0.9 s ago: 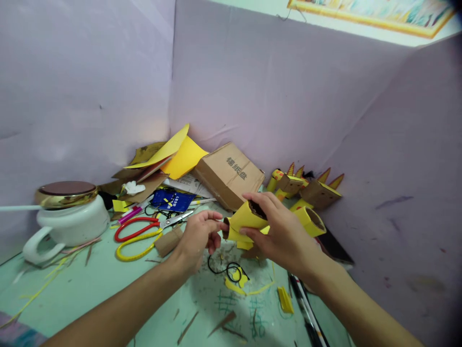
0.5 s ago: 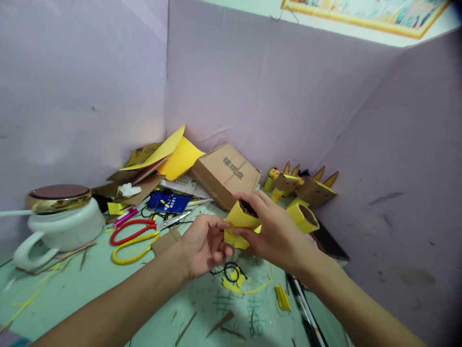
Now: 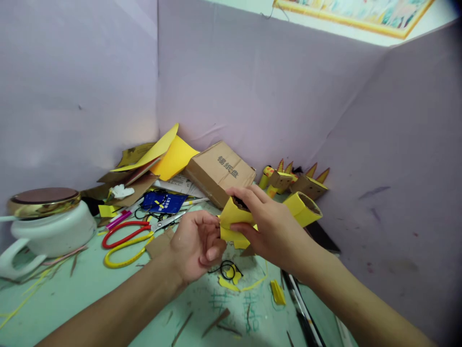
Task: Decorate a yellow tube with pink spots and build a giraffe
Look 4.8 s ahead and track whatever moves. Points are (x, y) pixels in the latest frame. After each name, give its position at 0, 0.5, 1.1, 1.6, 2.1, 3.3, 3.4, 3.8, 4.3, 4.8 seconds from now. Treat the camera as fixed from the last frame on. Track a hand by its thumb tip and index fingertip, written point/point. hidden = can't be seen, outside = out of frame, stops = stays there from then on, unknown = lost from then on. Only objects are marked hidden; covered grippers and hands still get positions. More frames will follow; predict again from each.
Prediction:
yellow cardboard giraffe with pink spots: (261, 227) (260, 232) (259, 236) (265, 242) (267, 245) (259, 236) (259, 236) (273, 254) (275, 222) (258, 226)
left hand: (220, 221)/(230, 231) (221, 219)/(224, 232) (222, 219)/(233, 226) (222, 216)/(244, 235) (226, 217)/(239, 241) (214, 212)/(236, 225) (213, 212)/(234, 223) (225, 218)/(240, 234) (231, 219)/(235, 211) (229, 238)/(223, 211)
right hand: (239, 221)/(225, 194) (234, 227)/(227, 195) (259, 226)/(216, 197) (256, 231)/(226, 217) (254, 247)/(228, 223) (365, 198)/(385, 179) (332, 218)/(328, 228) (310, 231)/(285, 257) (311, 238)/(295, 209) (288, 240)/(281, 210)

